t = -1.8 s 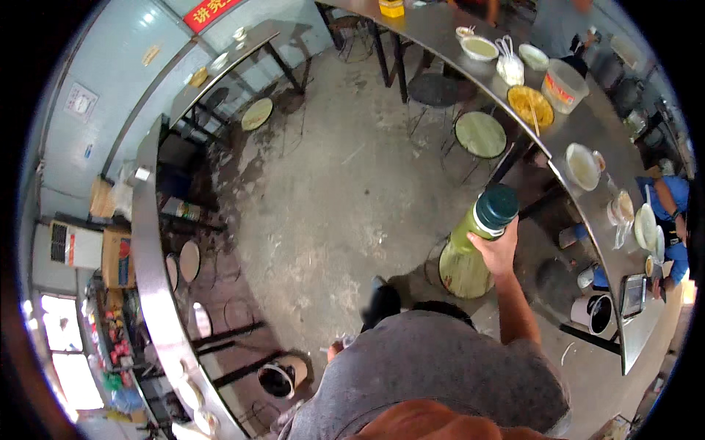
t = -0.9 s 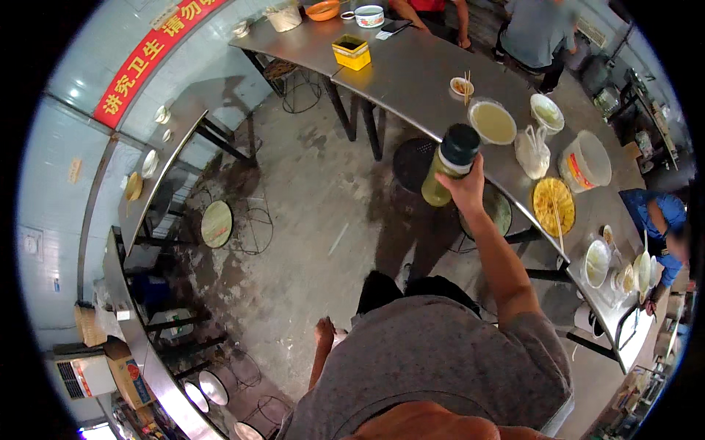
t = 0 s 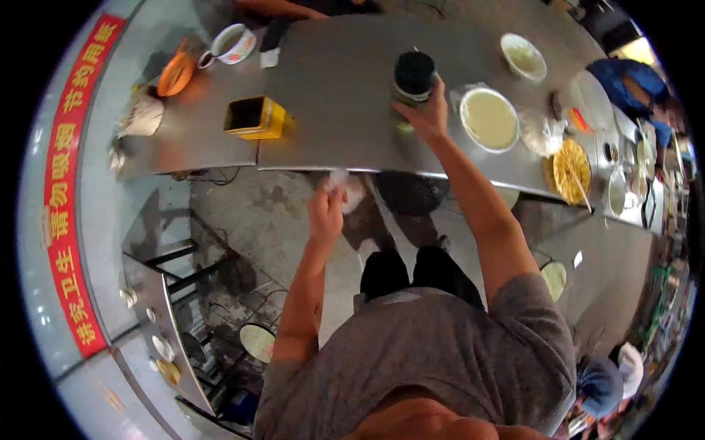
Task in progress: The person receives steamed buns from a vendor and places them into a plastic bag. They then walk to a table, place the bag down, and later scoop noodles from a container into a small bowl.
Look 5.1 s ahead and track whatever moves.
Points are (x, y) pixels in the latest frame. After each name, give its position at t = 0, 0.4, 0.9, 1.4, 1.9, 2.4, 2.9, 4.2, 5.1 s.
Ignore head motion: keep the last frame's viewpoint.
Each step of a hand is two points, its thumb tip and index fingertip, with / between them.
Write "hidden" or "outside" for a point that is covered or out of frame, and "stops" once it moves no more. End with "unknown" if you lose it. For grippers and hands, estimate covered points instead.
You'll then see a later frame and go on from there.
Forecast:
crumpled white tissue: (345, 189) (375, 140) (370, 135) (372, 130) (359, 125) (370, 132) (380, 128) (364, 129) (377, 129)
black perforated stool: (412, 190) (412, 190) (412, 190) (412, 190) (415, 201) (420, 226) (435, 262) (450, 249) hidden
plastic bag of steamed buns: (541, 133) (541, 133) (541, 133) (541, 133) (541, 133) (541, 133) (541, 133) (541, 133) (525, 121)
left hand: (339, 189)/(341, 183) (368, 141)/(366, 139) (375, 146)/(357, 134) (381, 146)/(366, 125) (361, 137)/(350, 120) (373, 136)/(360, 116) (380, 135)/(369, 116) (359, 151)/(350, 124) (516, 189)/(518, 177)
right hand: (396, 103)/(429, 72) (422, 202)/(434, 179) (450, 241)/(453, 234) (453, 237)/(452, 239) (425, 199)/(427, 200) (439, 241)/(437, 243) (440, 250)/(449, 234) (509, 250)/(507, 254) (533, 134)/(534, 126)

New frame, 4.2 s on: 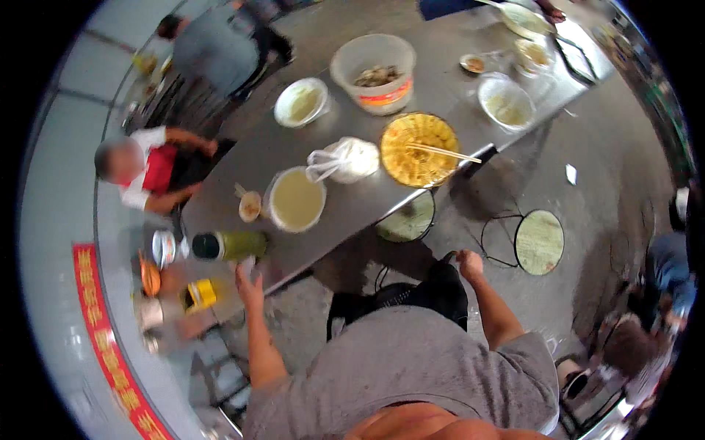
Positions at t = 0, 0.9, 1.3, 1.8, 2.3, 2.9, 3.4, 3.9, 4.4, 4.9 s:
plastic bag of steamed buns: (348, 161) (337, 163) (339, 139) (347, 132) (347, 132) (347, 132) (347, 132) (347, 132) (347, 132) hidden
left hand: (260, 278)/(241, 267) (352, 240)/(347, 229) (351, 252)/(349, 245) (364, 263)/(365, 258) (498, 275)/(495, 272) unknown
right hand: (456, 257)/(460, 260) (350, 167)/(347, 159) (346, 122)/(346, 119) (387, 161)/(394, 143) (477, 312)/(479, 307) (490, 346)/(486, 345) (523, 359)/(520, 359) (592, 324)/(589, 324) (626, 282)/(625, 285) (647, 105)/(645, 102)

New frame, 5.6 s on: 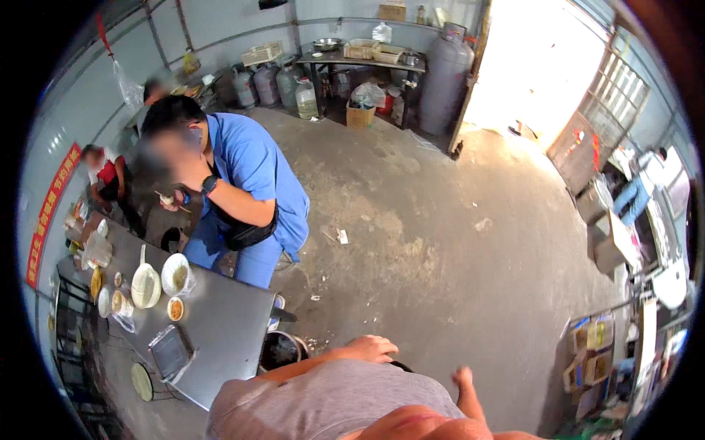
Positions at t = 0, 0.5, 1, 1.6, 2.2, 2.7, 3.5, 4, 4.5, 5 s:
left hand: (389, 360)/(394, 353) (410, 193)/(413, 183) (387, 121)/(385, 118) (353, 70)/(352, 71) (328, 54)/(326, 55) (324, 57)/(322, 56) (335, 51)/(334, 52) stops
right hand: (450, 376)/(456, 373) (458, 264)/(460, 266) (434, 152)/(436, 154) (385, 87)/(386, 88) (370, 72)/(372, 73) (362, 62)/(362, 63) (359, 59)/(359, 59) (357, 51)/(358, 50) stops

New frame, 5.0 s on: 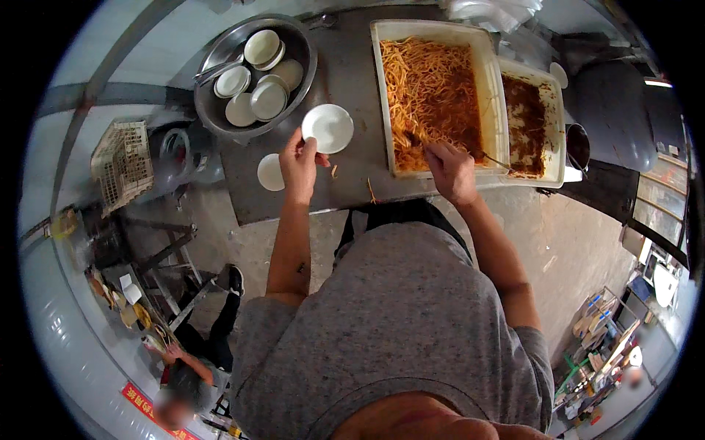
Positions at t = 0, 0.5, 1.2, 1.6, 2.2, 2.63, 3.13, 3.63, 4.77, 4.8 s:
small white bowl: (327, 129) (349, 137) (397, 129) (428, 129) (422, 123) (419, 118) (392, 116) (364, 134) stops
metal serving tongs: (421, 141) (436, 145) (487, 128) (453, 132) (454, 138) (471, 141) (463, 139) (439, 140) stops
left hand: (313, 139)/(318, 129) (337, 146)/(335, 131) (390, 136)/(386, 120) (416, 134)/(416, 120) (411, 130)/(408, 113) (408, 127)/(405, 112) (380, 128)/(374, 112) (353, 146)/(348, 131) stops
right hand: (432, 156)/(431, 148) (453, 141)/(447, 139) (522, 144)/(514, 135) (473, 171)/(473, 158) (472, 182)/(470, 171) (486, 178)/(486, 168) (482, 163)/(482, 153) (466, 140)/(461, 139) (469, 141)/(461, 139) (472, 141)/(465, 138)

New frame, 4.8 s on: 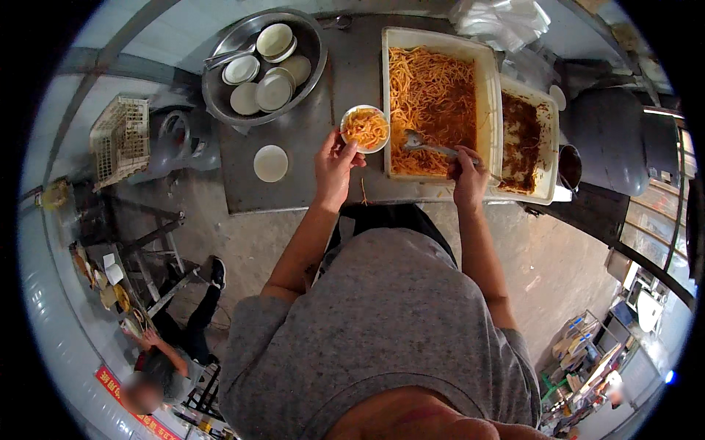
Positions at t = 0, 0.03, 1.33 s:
small white bowl: (365, 130) (365, 130) (400, 119)
left hand: (354, 142)/(349, 127) (354, 143)/(349, 128) (389, 131)/(387, 118)
right hand: (463, 151)/(456, 148) (467, 151)/(460, 148) (460, 195)/(458, 184)

